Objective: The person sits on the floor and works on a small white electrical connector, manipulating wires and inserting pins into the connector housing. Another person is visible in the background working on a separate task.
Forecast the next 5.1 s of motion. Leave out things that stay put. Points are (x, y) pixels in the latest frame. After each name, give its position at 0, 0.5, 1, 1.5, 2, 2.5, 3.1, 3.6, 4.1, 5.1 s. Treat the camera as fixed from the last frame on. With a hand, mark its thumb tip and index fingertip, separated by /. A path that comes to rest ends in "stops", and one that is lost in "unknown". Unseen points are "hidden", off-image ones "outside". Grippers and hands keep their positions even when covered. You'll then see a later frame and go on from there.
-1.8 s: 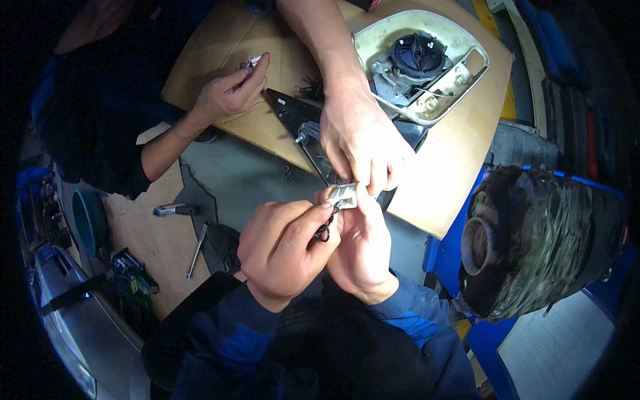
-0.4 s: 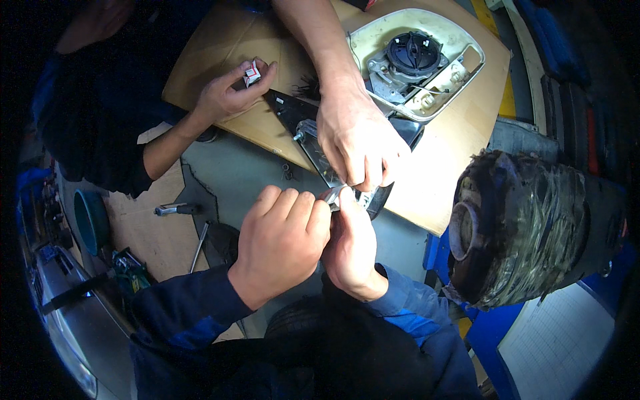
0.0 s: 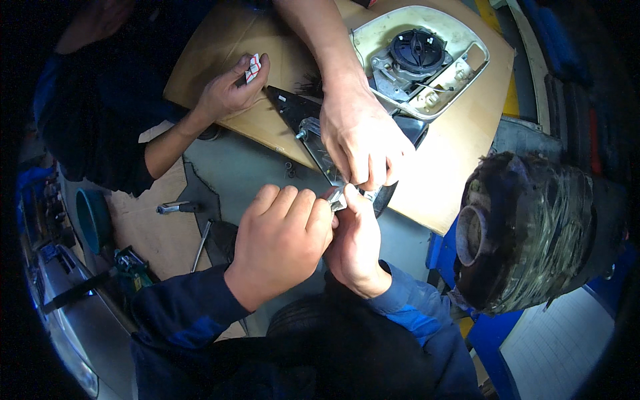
small white electrical connector: (336, 199) (342, 198) (338, 199) (337, 202) (342, 198) (348, 194) (354, 193) (352, 195) (340, 197) (339, 196)
bunch of terminal removal keys: (337, 213) (340, 211) (342, 210) (335, 213) (328, 217) (322, 217) (325, 216) (319, 219) (312, 221) (306, 221)
left hand: (326, 219)/(312, 221) (328, 221)/(318, 219) (340, 223)/(330, 223) (339, 224)/(326, 221) (329, 219)/(321, 208) (325, 208)/(323, 197) (331, 212)/(328, 198) (327, 215)/(325, 202) (322, 213)/(322, 198) (324, 213)/(323, 203)
right hand: (354, 184)/(329, 200) (356, 181)/(341, 183) (349, 185)/(341, 182) (349, 185)/(337, 191) (364, 185)/(339, 190) (369, 174)/(333, 203) (371, 180)/(337, 194) (374, 183)/(341, 177) (364, 182)/(332, 189) (360, 181)/(324, 192)

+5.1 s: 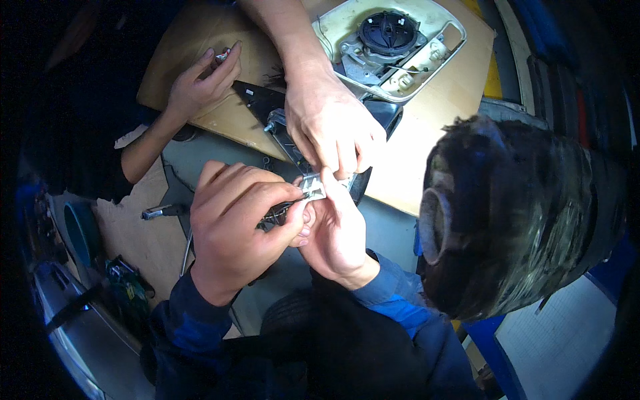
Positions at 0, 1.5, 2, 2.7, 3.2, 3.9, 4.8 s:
small white electrical connector: (313, 187) (338, 200) (336, 200) (337, 210) (346, 206) (356, 202) (359, 206)
bunch of terminal removal keys: (276, 214) (338, 246) (334, 235) (343, 245) (367, 230) hidden hidden
left hand: (295, 205)/(291, 195) (322, 189)/(326, 188) (323, 185)/(328, 186) (327, 177)/(332, 183) (326, 182)/(334, 193) (335, 170)/(335, 192) (339, 170)/(338, 190)
right hand: (334, 170)/(296, 183) (334, 213)/(341, 194) (329, 207)/(335, 187) (335, 219)/(339, 200) (340, 214)/(350, 195) (346, 210)/(356, 196) (350, 212)/(363, 200)

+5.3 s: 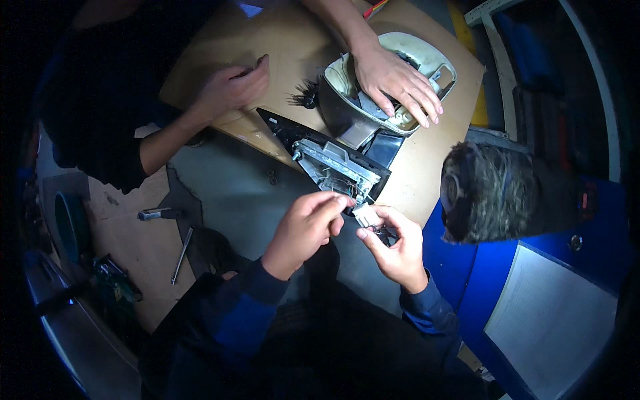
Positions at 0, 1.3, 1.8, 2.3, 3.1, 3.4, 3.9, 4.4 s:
small white electrical connector: (367, 216) (331, 190) (318, 196) (326, 196) stops
bunch of terminal removal keys: (385, 235) (385, 254) (357, 223) (358, 214) (359, 218) (359, 220) (355, 222) (355, 217)
left hand: (341, 198)/(353, 206) (326, 182)/(329, 204) (311, 176)/(315, 207) (314, 174)/(319, 200) (315, 192)/(316, 183) stops
right hand: (358, 232)/(366, 211) (367, 245)/(359, 249) (331, 223)/(342, 191) (327, 207)/(330, 181) (328, 207)/(334, 185) (328, 209)/(333, 185) (326, 210)/(332, 185) (324, 212)/(333, 186)

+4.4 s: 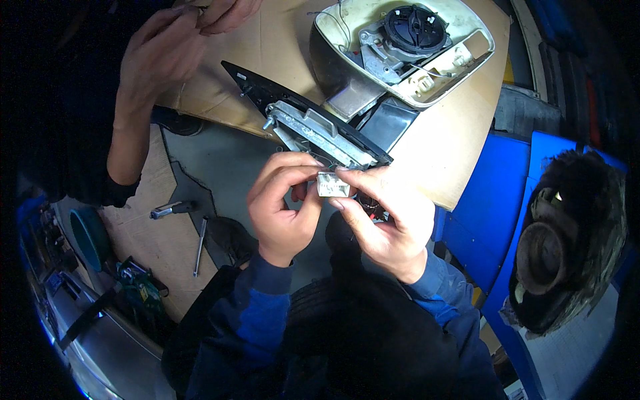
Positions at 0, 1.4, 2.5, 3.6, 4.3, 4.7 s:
small white electrical connector: (333, 185) (321, 205) hidden (301, 237) stops
bunch of terminal removal keys: (373, 208) (381, 241) outside (220, 391) outside (230, 387)
left hand: (321, 180)/(320, 170) (313, 205)/(312, 185) outside outside/(213, 379) outside (243, 392)/(232, 387)
right hand: (335, 203)/(343, 172) (360, 239)/(357, 210) outside outside/(271, 399) outside outside

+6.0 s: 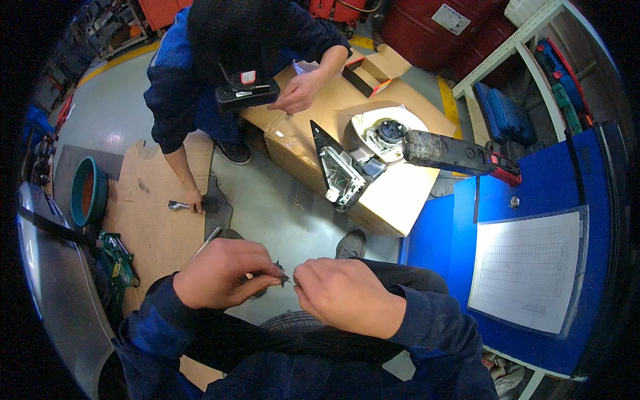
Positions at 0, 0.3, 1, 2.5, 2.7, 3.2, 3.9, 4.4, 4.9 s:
bunch of terminal removal keys: (279, 274) (287, 261) (278, 257) (281, 256) (287, 268) (282, 254) (307, 265) (290, 283) (268, 268)
left hand: (273, 285)/(276, 275) (266, 271)/(262, 262) (247, 247)/(249, 246) (281, 263)/(276, 253) (281, 265)/(275, 257) (285, 266)/(284, 248) (303, 281)/(299, 278) (290, 291)/(297, 278) (258, 258)/(278, 258)
right hand: (306, 292)/(307, 281) (308, 279)/(315, 270) (298, 271)/(296, 242) (301, 258)/(302, 246) (301, 258)/(303, 248) (307, 255)/(311, 253) (324, 256)/(328, 254) (321, 259)/(328, 258) (375, 222)/(372, 220)

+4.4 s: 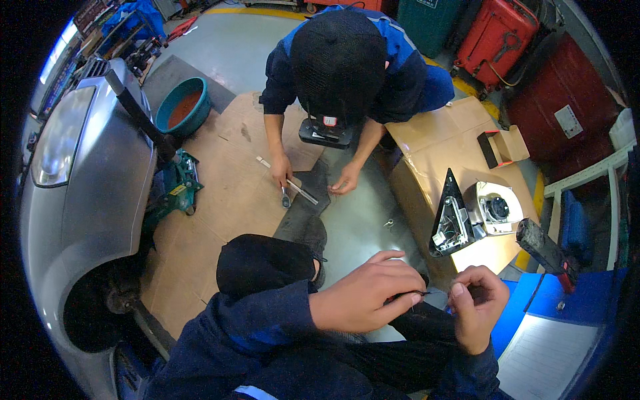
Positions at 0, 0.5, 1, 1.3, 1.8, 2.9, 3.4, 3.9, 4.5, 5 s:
small white electrical connector: (438, 238) (438, 238) (438, 238) (437, 235) (459, 236) (456, 233) (454, 234) stops
bunch of terminal removal keys: (415, 296) (384, 275) (404, 251) (413, 240) (428, 229) (448, 236) (449, 236) (448, 236) stops
left hand: (414, 303)/(421, 294) (383, 263)/(394, 270) (395, 251)/(403, 246) (413, 237)/(417, 234) (436, 237)/(437, 228) (441, 237)/(449, 231) (443, 236)/(449, 231) (443, 235)/(449, 230) (441, 235)/(446, 230) (438, 235)/(443, 230)
right hand: (451, 286)/(455, 288) (477, 275)/(474, 273) (433, 251)/(435, 246) (431, 245)/(429, 242) (457, 248)/(450, 244) (454, 241)/(443, 234) stops

